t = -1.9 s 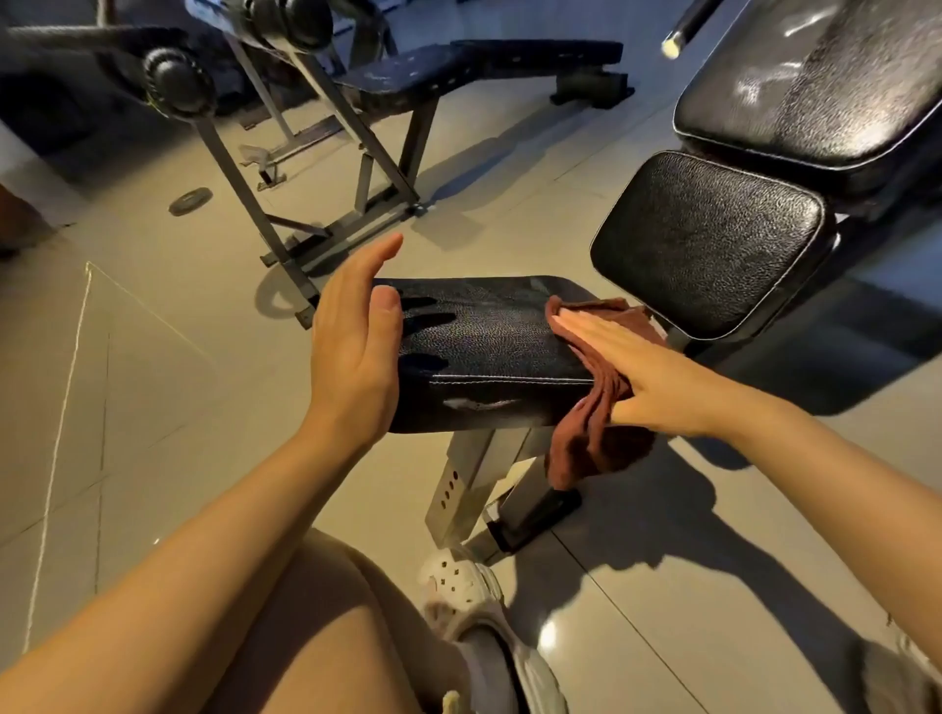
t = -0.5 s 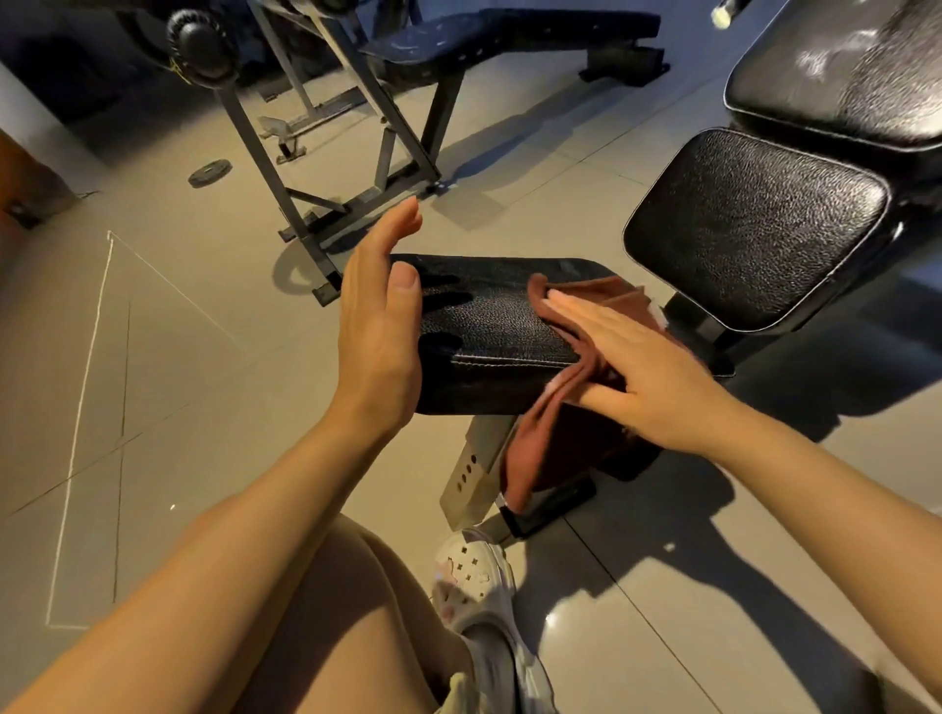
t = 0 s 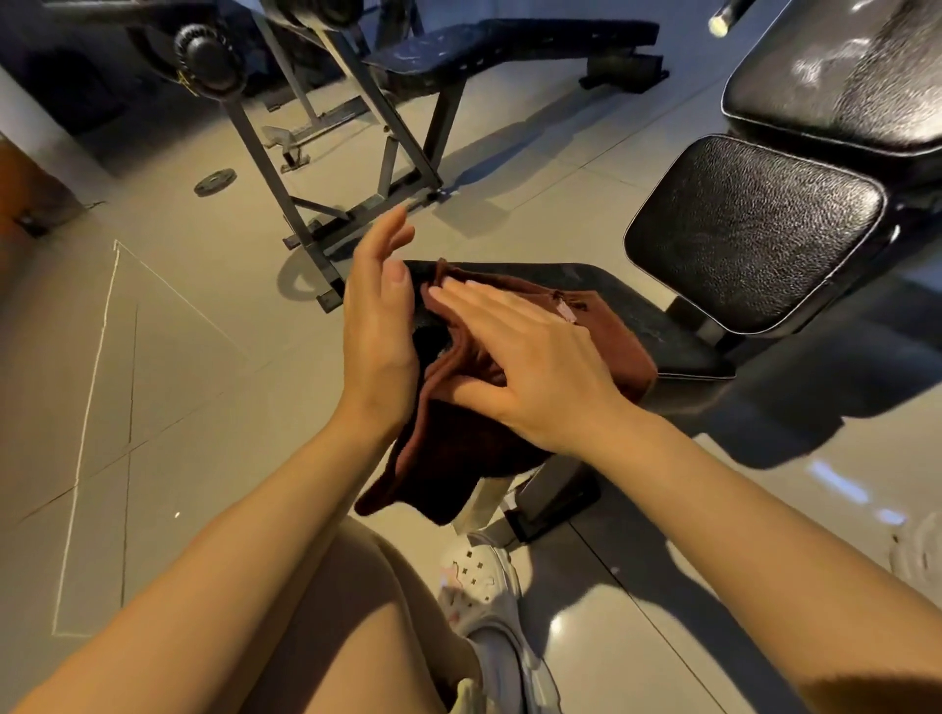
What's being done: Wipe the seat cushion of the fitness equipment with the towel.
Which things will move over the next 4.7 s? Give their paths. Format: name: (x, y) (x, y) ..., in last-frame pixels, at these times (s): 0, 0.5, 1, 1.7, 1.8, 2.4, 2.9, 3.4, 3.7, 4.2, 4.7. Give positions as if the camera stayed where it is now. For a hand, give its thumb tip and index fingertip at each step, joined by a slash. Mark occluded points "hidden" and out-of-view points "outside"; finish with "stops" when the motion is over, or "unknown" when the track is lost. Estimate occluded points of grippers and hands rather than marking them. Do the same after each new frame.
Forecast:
reddish-brown towel: (493, 380) (708, 389) (593, 378) (680, 397) (699, 405) (823, 505) (839, 528) (799, 520) (780, 519) (769, 535) (775, 512)
left hand: (407, 244)/(405, 211) (416, 263)/(424, 223) (414, 252)/(424, 219) (386, 253)/(404, 214) (388, 252)/(406, 217) (796, 485)/(765, 427) (722, 458)/(742, 456) (682, 452)/(699, 455) (700, 461)/(698, 443) (656, 462)/(670, 434) (641, 461)/(640, 455)
right hand: (429, 374)/(427, 276) (683, 409)/(666, 309) (509, 397)/(503, 284) (656, 386)/(654, 315) (696, 398)/(688, 328) (839, 392)/(807, 371) outside/(881, 394) (868, 481)/(910, 380) (916, 454)/(912, 429) (909, 514)/outside outside

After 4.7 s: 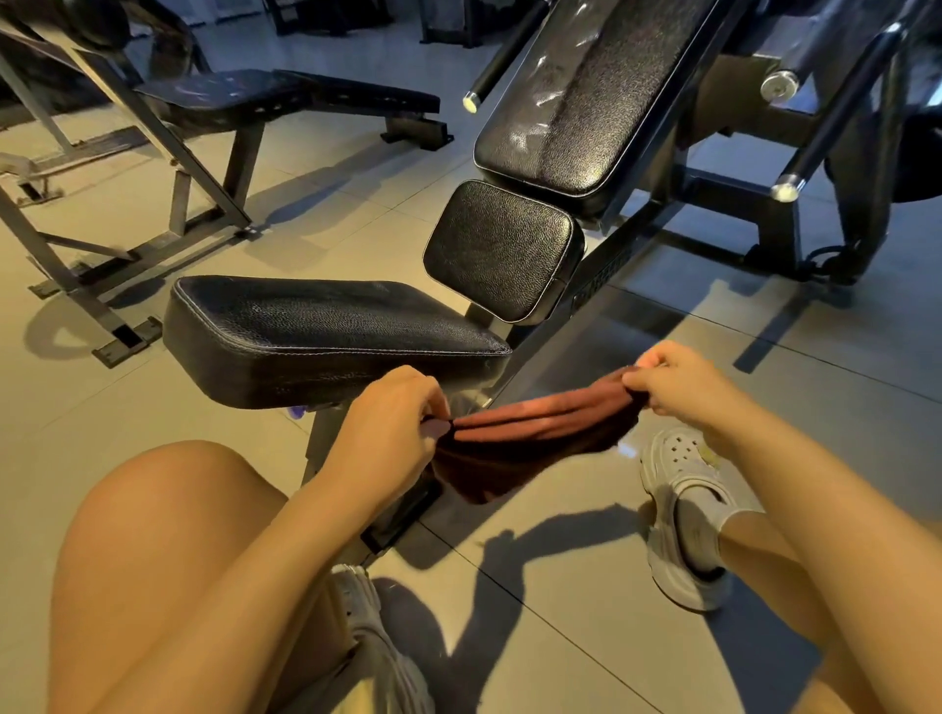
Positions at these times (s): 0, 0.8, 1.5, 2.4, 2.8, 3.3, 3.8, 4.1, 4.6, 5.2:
reddish-brown towel: (537, 431) (483, 417) (300, 330) (320, 337) (425, 341) (331, 348) (463, 357) (468, 379) (424, 360) (407, 340)
left hand: (446, 416)/(445, 412) (373, 429)/(369, 427) (165, 238)/(172, 216) (142, 234)/(141, 211) (170, 234)/(167, 209) (143, 240)/(140, 206) (254, 250)/(252, 224) (255, 245)/(256, 224) (245, 245)/(245, 228) (223, 236)/(205, 195)
right hand: (628, 383)/(635, 382) (585, 348)/(582, 349) (212, 302)/(202, 258) (198, 293)/(200, 258) (353, 276)/(380, 278) (211, 291)/(231, 260) (414, 295)/(426, 298) (464, 328)/(465, 316) (375, 316)/(368, 287) (334, 307)/(321, 268)

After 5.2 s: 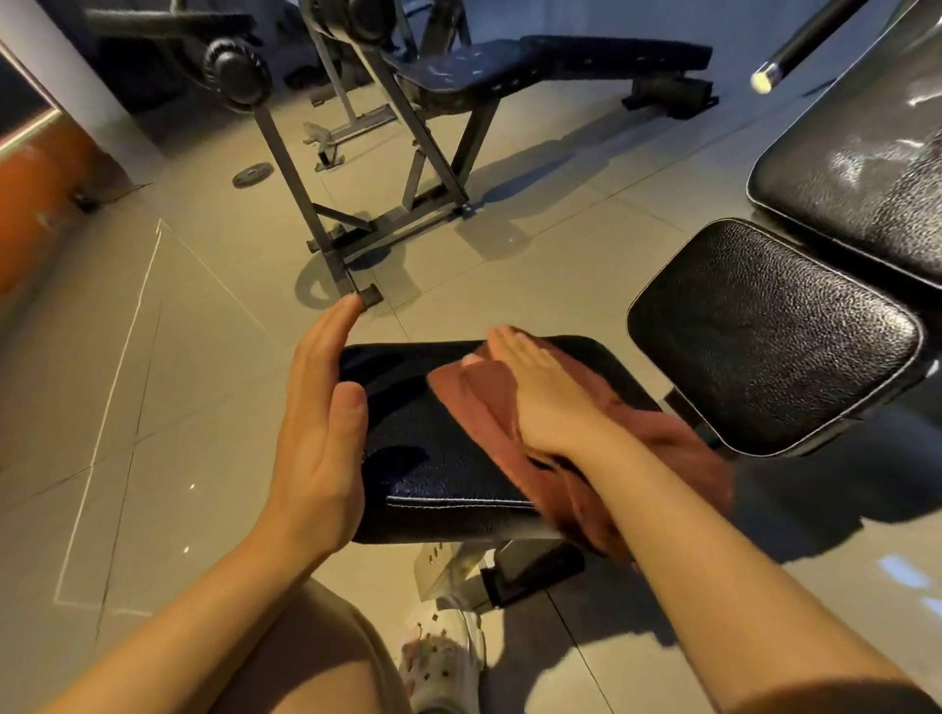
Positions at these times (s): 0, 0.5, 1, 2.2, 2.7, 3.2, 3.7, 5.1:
reddish-brown towel: (574, 439) (632, 470) (486, 460) (468, 492) (618, 505) (436, 510) (490, 499) (587, 468)
left hand: (349, 370)/(358, 289) (332, 373)/(342, 302) (300, 370)/(330, 295) (282, 361)/(311, 321) (331, 455)/(360, 348) (265, 451)/(266, 340) (479, 528)/(462, 467) (386, 464)/(363, 383)
right hand: (496, 380)/(495, 324) (614, 426)/(601, 363) (400, 406)/(406, 329) (386, 441)/(410, 356) (624, 437)/(642, 405) (366, 406)/(416, 353) (590, 487)/(533, 437) (544, 431)/(536, 386)

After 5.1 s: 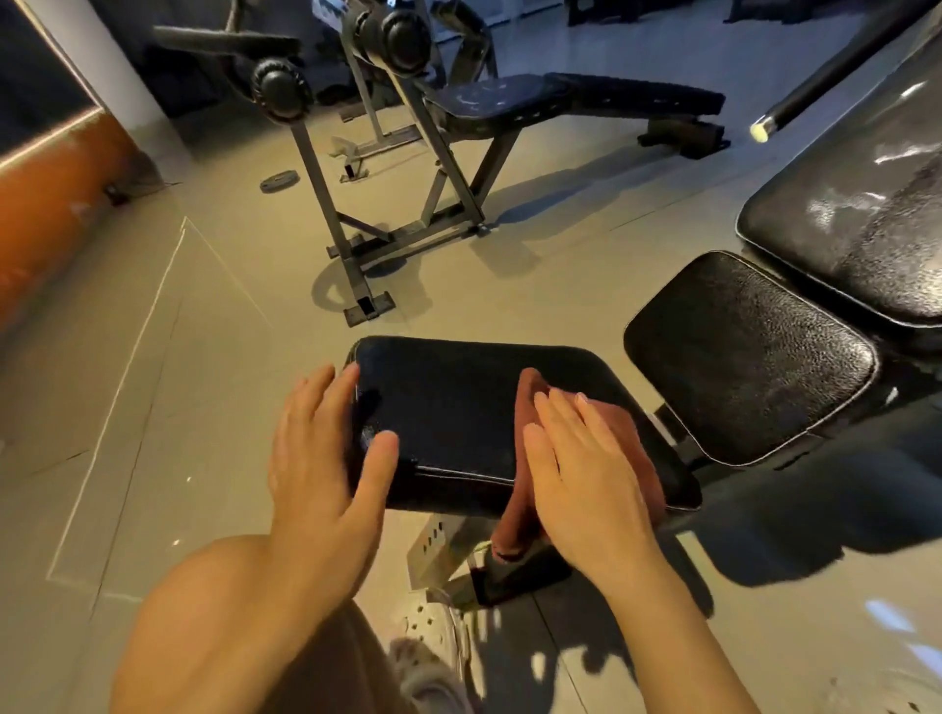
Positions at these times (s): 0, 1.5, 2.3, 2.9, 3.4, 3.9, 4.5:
reddish-brown towel: (574, 459) (422, 440) (379, 452) (387, 452) (386, 453) (533, 482) (618, 497)
left hand: (401, 429)/(385, 362) (310, 420)/(289, 350) (180, 491)/(226, 430) (152, 518)/(218, 444) (181, 495)/(245, 429) (301, 439)/(342, 354) (359, 386)/(354, 332)
right hand: (538, 421)/(534, 385) (335, 406)/(352, 341) (312, 475)/(325, 378) (329, 501)/(344, 422) (386, 508)/(349, 422) (484, 493)/(525, 407) (639, 458)/(621, 425)

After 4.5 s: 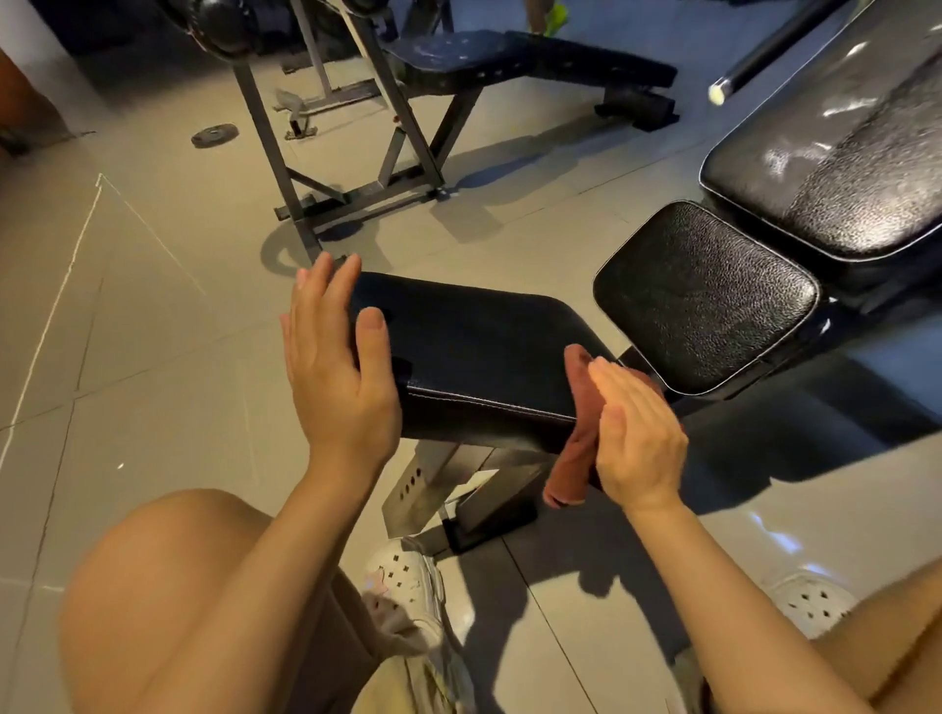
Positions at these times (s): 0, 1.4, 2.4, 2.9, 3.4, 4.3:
reddish-brown towel: (596, 424) (436, 371) (521, 396) (606, 429) (602, 427) (614, 414)
left hand: (357, 307)/(347, 254) (275, 313)/(277, 252) (420, 326)/(419, 267) (456, 336)/(457, 289) (442, 327)/(450, 282) (408, 308)/(409, 256)
right hand: (618, 385)/(597, 360) (374, 325)/(374, 268) (486, 380)/(488, 343) (641, 419)/(678, 421) (637, 416)/(673, 420) (596, 357)/(591, 348)

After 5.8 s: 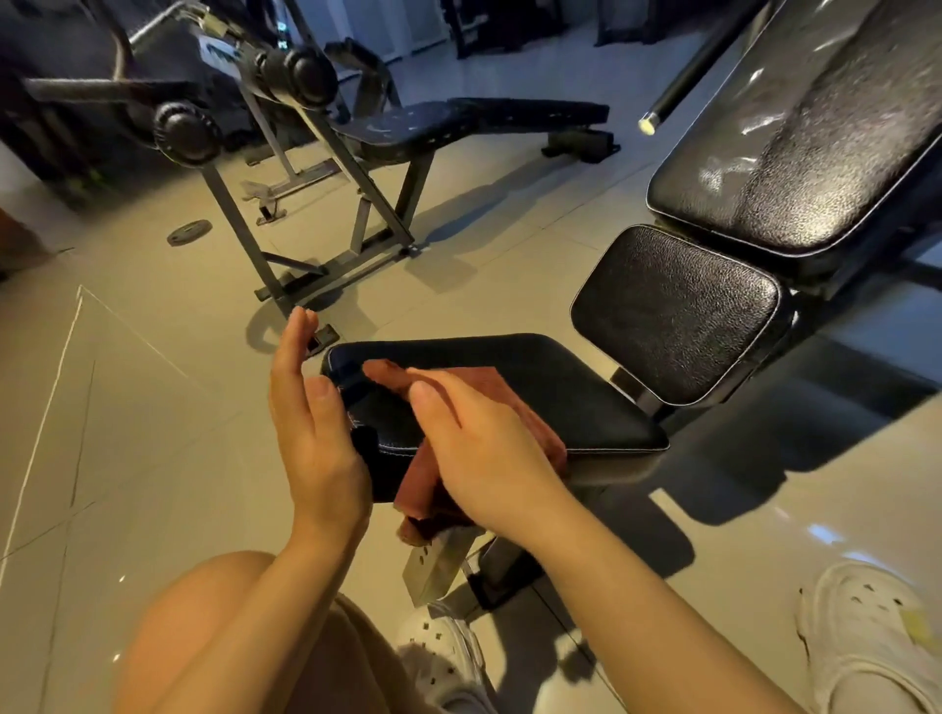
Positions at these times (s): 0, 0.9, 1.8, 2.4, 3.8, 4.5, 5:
reddish-brown towel: (464, 442) (425, 417) (457, 431) (753, 302) (712, 304) (703, 459) (723, 367)
left hand: (313, 367)/(298, 311) (302, 365)/(301, 312) (346, 361)/(336, 307) (465, 371)/(443, 335) (477, 393)/(455, 343) (468, 383)/(452, 342) (469, 381)/(457, 335)
right hand: (416, 373)/(387, 368) (418, 403)/(411, 348) (433, 474)/(423, 378) (717, 316)/(740, 293) (703, 333)/(716, 276) (714, 443)/(722, 402) (690, 397)/(745, 349)

